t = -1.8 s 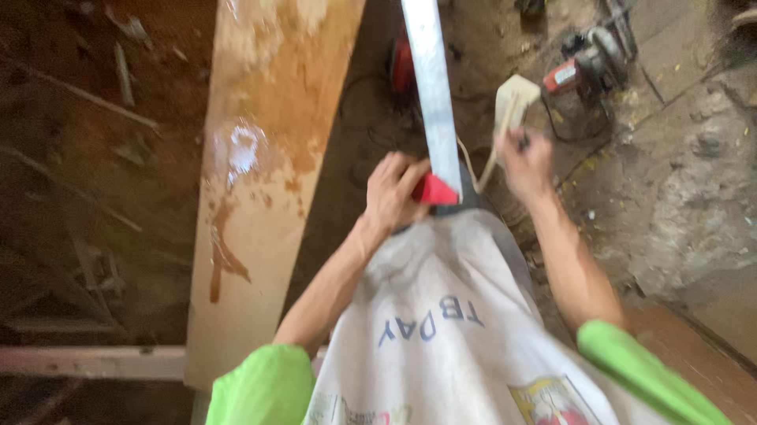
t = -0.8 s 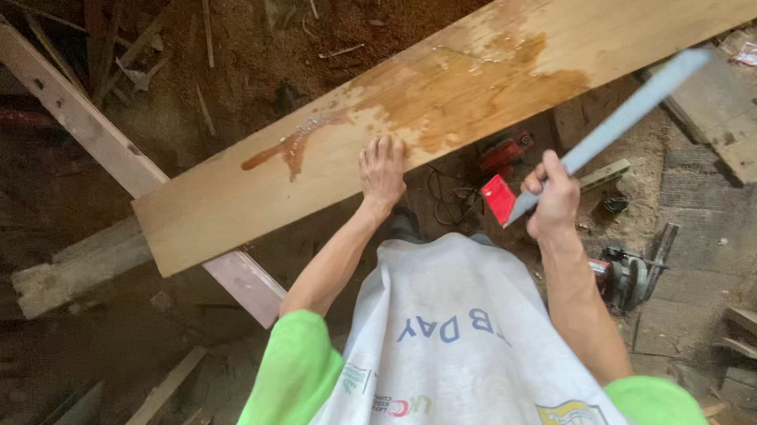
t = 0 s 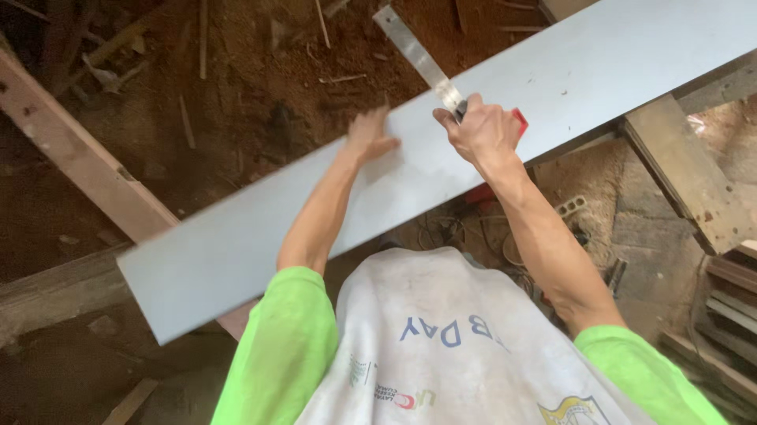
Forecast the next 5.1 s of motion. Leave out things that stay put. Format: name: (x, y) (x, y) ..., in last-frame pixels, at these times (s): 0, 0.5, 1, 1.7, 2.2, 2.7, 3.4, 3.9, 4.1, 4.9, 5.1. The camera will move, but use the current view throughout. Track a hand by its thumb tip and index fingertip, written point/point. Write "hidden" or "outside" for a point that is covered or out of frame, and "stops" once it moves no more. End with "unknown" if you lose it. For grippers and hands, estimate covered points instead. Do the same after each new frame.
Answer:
steel try square with red handle: (447, 92) (463, 95) outside outside outside outside outside outside outside outside (477, 262)
long board with one white face and one wood face: (438, 148) (440, 138) (476, 172) stops
red electric planer: (479, 195) (479, 195) (479, 195) (479, 195) (561, 256) (568, 286) (544, 347) (477, 357) (434, 376) (378, 246) (389, 233)
small dark metal blade holder: (461, 110) (492, 163) (526, 221) (486, 217) stops
left hand: (399, 140)/(382, 100) (378, 169)/(366, 154) (464, 226)/(472, 219) (562, 305)/(549, 285) (561, 314)/(542, 306) (520, 352)/(504, 354) (469, 351)/(474, 356) (407, 364)/(456, 343) (418, 423)/(410, 387) (374, 277)/(358, 291) (382, 240)/(364, 265)
right hand: (435, 117)/(469, 121) (451, 138)/(464, 110) (489, 213)/(506, 193) (545, 303)/(541, 301) (545, 268)/(555, 271) (565, 286)/(565, 285) outside/(548, 417) outside (497, 415)/(474, 404) (529, 128)/(547, 104) (493, 127)/(532, 92)

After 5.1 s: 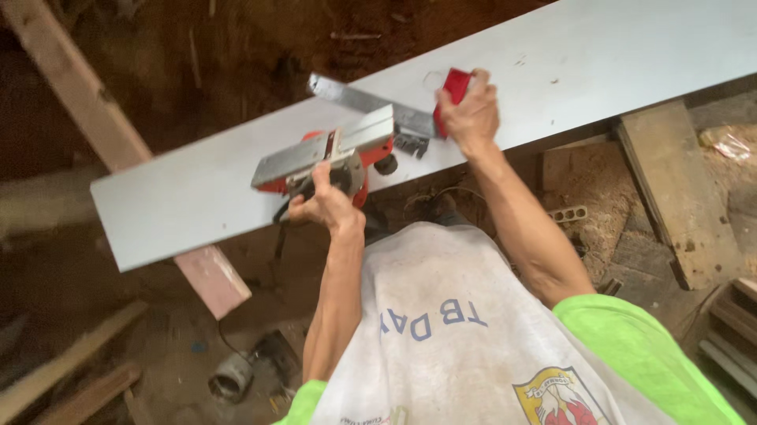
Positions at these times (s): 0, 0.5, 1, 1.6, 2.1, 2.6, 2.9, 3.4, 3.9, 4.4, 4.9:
steel try square with red handle: (396, 113) (411, 94) (446, 44) (336, 127) (353, 124) (374, 124) (373, 128) (376, 127) (370, 124) (368, 120) (367, 118)
red electric planer: (329, 163) (331, 150) (366, 149) (376, 167) (384, 180) (397, 165) (397, 164) (403, 162) (396, 158) (394, 155) (389, 153)
left hand: (321, 162)/(298, 187) (326, 154)/(303, 183) (354, 183)/(341, 191) (366, 200)/(337, 174) (318, 167)/(312, 160) (314, 155)/(313, 146) (319, 150)/(317, 139) (322, 150)/(319, 137) (319, 150)/(315, 140) (315, 150)/(312, 139) (312, 150)/(309, 140)
right hand: (441, 94)/(478, 74) (451, 92)/(464, 97) (496, 80)/(503, 67) (376, 178)/(386, 162) (442, 172)/(445, 174) (457, 137)/(437, 144) (452, 131)/(430, 137) (458, 132)/(441, 142) (451, 118)/(427, 129) (455, 111)/(435, 117) (441, 119)/(432, 130)

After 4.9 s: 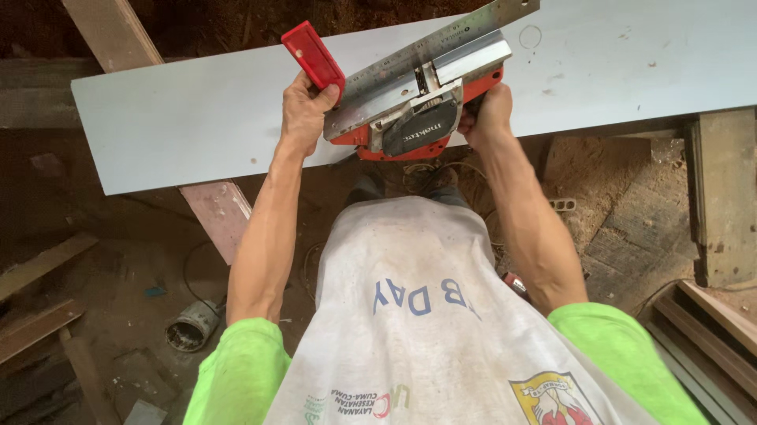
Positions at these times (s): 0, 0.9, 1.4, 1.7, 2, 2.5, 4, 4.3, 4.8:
steel try square with red handle: (405, 59) (405, 57) (407, 53) (393, 47) (392, 48) (396, 45) (400, 55) (403, 50) (402, 60)
left hand: (337, 84)/(334, 73) (337, 87)/(334, 74) (339, 86)/(335, 73) (332, 78)/(328, 64) (331, 75)/(328, 62) (332, 75)/(326, 59) (336, 84)/(332, 71) (334, 87)/(330, 74) (333, 94)/(329, 78)
right hand: (481, 78)/(468, 89) (488, 70)/(470, 70) (487, 72)/(472, 69) (489, 68)/(464, 75) (480, 70)/(453, 75) (479, 64)/(455, 73) (473, 74)/(456, 83) (473, 73)/(455, 81) (467, 66)/(450, 77)

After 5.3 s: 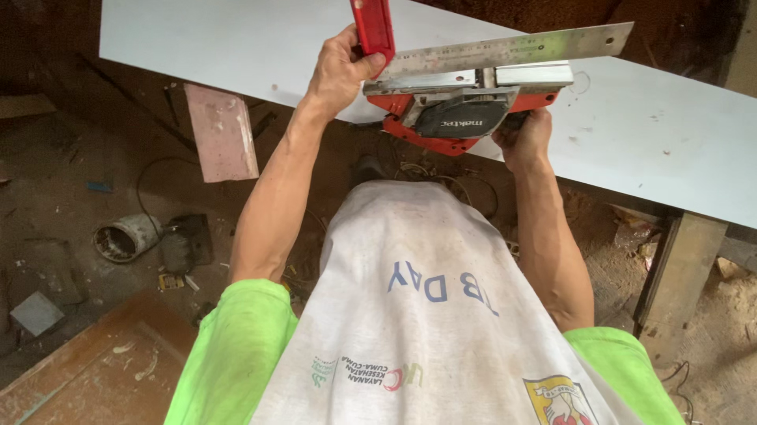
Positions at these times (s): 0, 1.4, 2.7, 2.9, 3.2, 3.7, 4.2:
left hand: (383, 57)/(385, 40) (402, 46)/(405, 30) (405, 53)/(407, 36) (403, 52)/(405, 37) (401, 64)/(403, 48) (396, 65)/(399, 44) (397, 56)/(398, 38)

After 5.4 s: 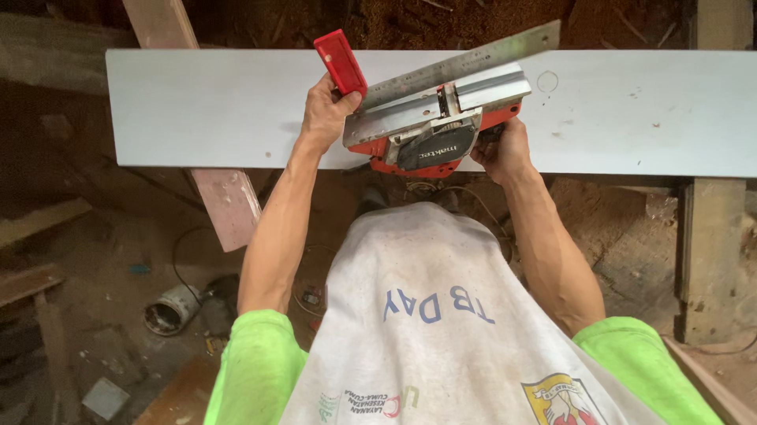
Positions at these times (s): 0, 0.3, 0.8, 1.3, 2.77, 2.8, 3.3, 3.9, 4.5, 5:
left hand: (361, 95)/(358, 81) (366, 95)/(362, 81) (368, 98)/(364, 84) (367, 102)/(366, 86) (363, 95)/(360, 76) (364, 98)/(361, 79) (363, 103)/(362, 85) (366, 82)/(363, 62) (362, 83)/(360, 64) (356, 85)/(354, 68)
right hand: (497, 111)/(479, 119) (497, 114)/(480, 122) (497, 116)/(479, 120) (511, 114)/(489, 112) (497, 92)/(472, 104) (497, 92)/(472, 103) (499, 91)/(471, 107) (495, 88)/(470, 112) (497, 93)/(472, 115) (495, 97)/(472, 113)

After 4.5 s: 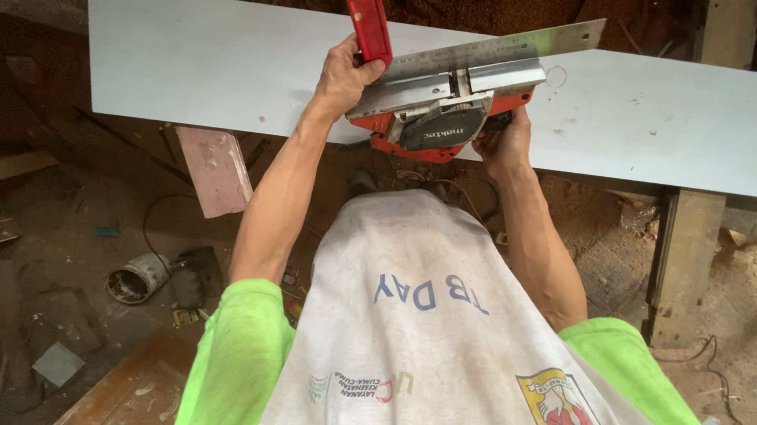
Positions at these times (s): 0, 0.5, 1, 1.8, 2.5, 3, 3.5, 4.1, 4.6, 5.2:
steel try square with red handle: (455, 56) (445, 56) (453, 80) (459, 81) (449, 73) (452, 73) (571, 156) (547, 166) (470, 120) (639, 242)
red electric planer: (444, 111) (447, 111) (446, 119) (446, 111) (446, 109) (447, 113) (445, 119) (389, 96) (384, 93) (436, 122)
small dark metal blade holder: hidden hidden hidden hidden hidden hidden hidden (476, 117) (457, 118) (665, 209)
left hand: (382, 63)/(382, 44) (376, 64)/(375, 46) (380, 84)/(379, 68) (383, 92)/(382, 75) (374, 84)/(373, 64) (374, 80)/(375, 63) (523, 163)/(516, 140) (416, 132)/(381, 137) (396, 84)/(378, 110) (445, 128)/(439, 114)
right hand: (517, 91)/(489, 111) (514, 96)/(489, 109) (519, 95)/(492, 112) (514, 94)/(491, 107) (523, 88)/(489, 105) (525, 89)/(490, 102) (610, 142)/(615, 127) (521, 153)/(529, 159) (457, 131)/(473, 129) (635, 220)/(633, 223)

